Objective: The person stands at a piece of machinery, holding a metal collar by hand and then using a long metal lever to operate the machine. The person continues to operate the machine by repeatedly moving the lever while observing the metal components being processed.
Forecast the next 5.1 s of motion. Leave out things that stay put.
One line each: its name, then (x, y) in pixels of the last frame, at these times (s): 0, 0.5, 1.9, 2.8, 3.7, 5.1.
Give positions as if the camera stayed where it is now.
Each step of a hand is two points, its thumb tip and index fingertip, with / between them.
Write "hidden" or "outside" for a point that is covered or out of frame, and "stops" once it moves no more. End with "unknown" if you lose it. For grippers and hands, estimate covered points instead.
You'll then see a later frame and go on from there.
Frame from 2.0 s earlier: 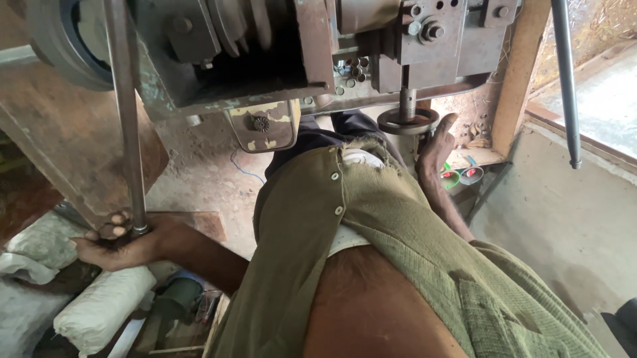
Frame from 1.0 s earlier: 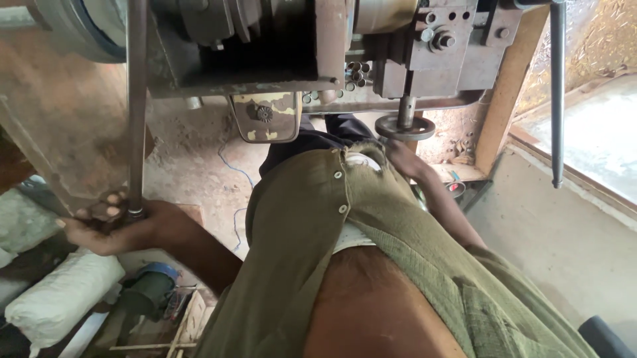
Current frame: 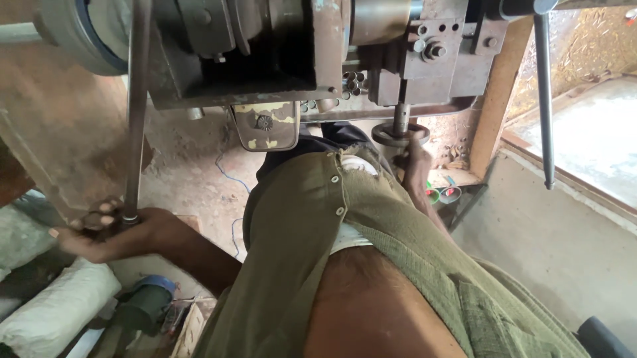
left hand: (96, 213)/(61, 229) (83, 221)/(65, 215) (75, 234)/(59, 219) (81, 233)/(51, 227) (112, 204)/(67, 237) (62, 240)/(51, 235)
right hand: (416, 136)/(402, 142) (450, 135)/(414, 139) (405, 154)/(400, 146) (446, 136)/(414, 136) (380, 140)/(375, 134) (447, 141)/(413, 152)

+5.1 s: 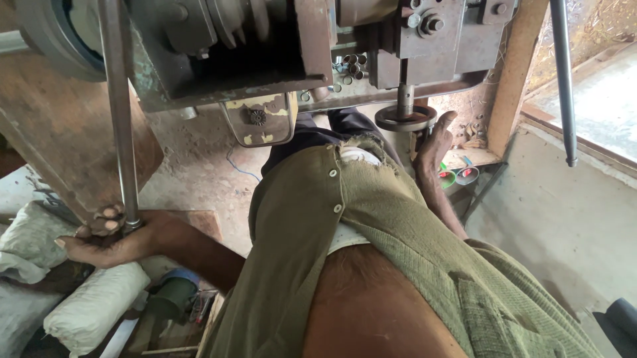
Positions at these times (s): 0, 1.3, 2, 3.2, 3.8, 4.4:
left hand: (77, 247)/(67, 242) (86, 232)/(52, 243) (65, 254)/(88, 233) (118, 214)/(81, 249) (68, 252)/(82, 233) (70, 254)/(88, 233)
right hand: (456, 117)/(420, 133) (390, 134)/(389, 122) (448, 118)/(417, 128) (387, 123)/(386, 126) (404, 125)/(398, 117) (453, 116)/(419, 131)

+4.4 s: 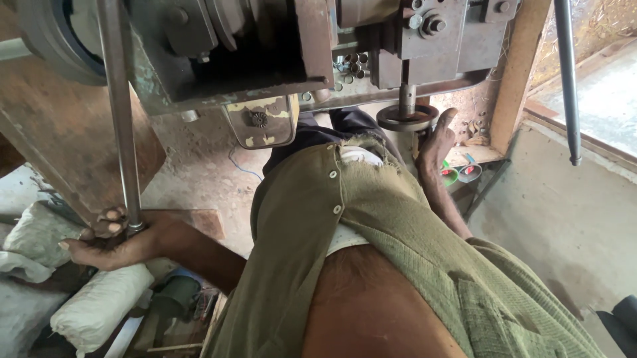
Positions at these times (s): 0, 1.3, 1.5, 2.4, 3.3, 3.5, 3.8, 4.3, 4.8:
long steel lever: (122, 112) (131, 113) (124, 111) (119, 116) (122, 116) (137, 115) (120, 115) (120, 114) (122, 120)
left hand: (72, 253)/(89, 233) (114, 221)/(78, 240) (84, 251)/(67, 228) (99, 240)/(61, 241) (110, 215)/(70, 252) (132, 211)/(88, 253) (99, 215)/(57, 248) (103, 216)/(65, 248) (108, 218)/(69, 253)
right hand: (456, 113)/(422, 129) (398, 120)/(395, 116) (402, 133)/(396, 123) (455, 113)/(420, 115) (387, 136)/(386, 126) (398, 126)/(391, 119) (395, 138)/(393, 128) (430, 123)/(411, 123) (460, 110)/(421, 117)

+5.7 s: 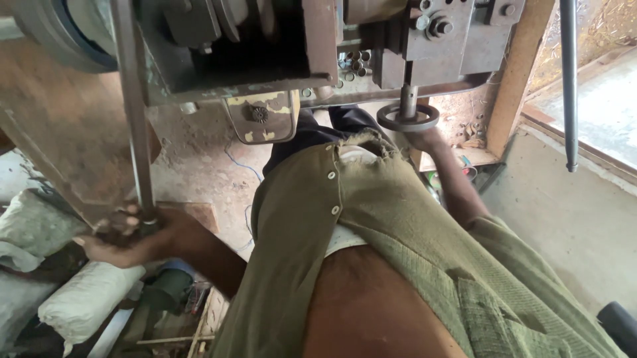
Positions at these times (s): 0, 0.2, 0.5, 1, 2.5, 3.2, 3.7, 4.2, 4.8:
long steel lever: (135, 111) (124, 107) (123, 105) (124, 104) (136, 123) (114, 106) (118, 105) (119, 107) (125, 103)
left hand: (121, 206)/(78, 242) (103, 215)/(65, 240) (83, 231)/(56, 223) (97, 196)/(60, 233) (110, 196)/(74, 227) (93, 206)/(52, 239) (91, 217)/(57, 242) (99, 211)/(61, 238) (114, 200)/(67, 236)
right hand: (396, 123)/(389, 114) (401, 123)/(396, 116) (415, 125)/(412, 115) (453, 111)/(421, 112) (392, 128)/(388, 113) (427, 114)/(409, 116) (459, 110)/(421, 118) (385, 122)/(388, 121) (395, 121)/(391, 117)

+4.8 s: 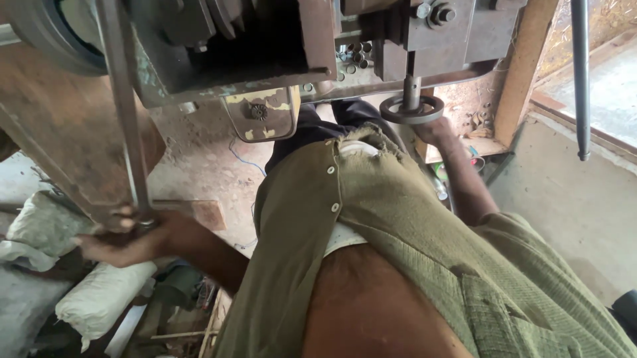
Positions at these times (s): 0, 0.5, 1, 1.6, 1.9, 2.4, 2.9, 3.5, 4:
long steel lever: (127, 110) (121, 108) (119, 110) (123, 113) (123, 116) (140, 117) (122, 113) stops
left hand: (121, 207)/(78, 243) (97, 220)/(53, 244) (96, 228)/(60, 242) (81, 252)/(84, 227) (87, 250)/(80, 227) (103, 250)/(105, 239) (64, 249)/(87, 231) (70, 251)/(87, 231) (72, 248)/(95, 228)
right hand: (399, 116)/(394, 112) (394, 124)/(396, 111) (465, 105)/(425, 108) (419, 113)/(401, 119) (417, 118)/(414, 115) (403, 117)/(399, 108) (407, 114)/(401, 107) (461, 105)/(422, 107) (434, 105)/(410, 116)

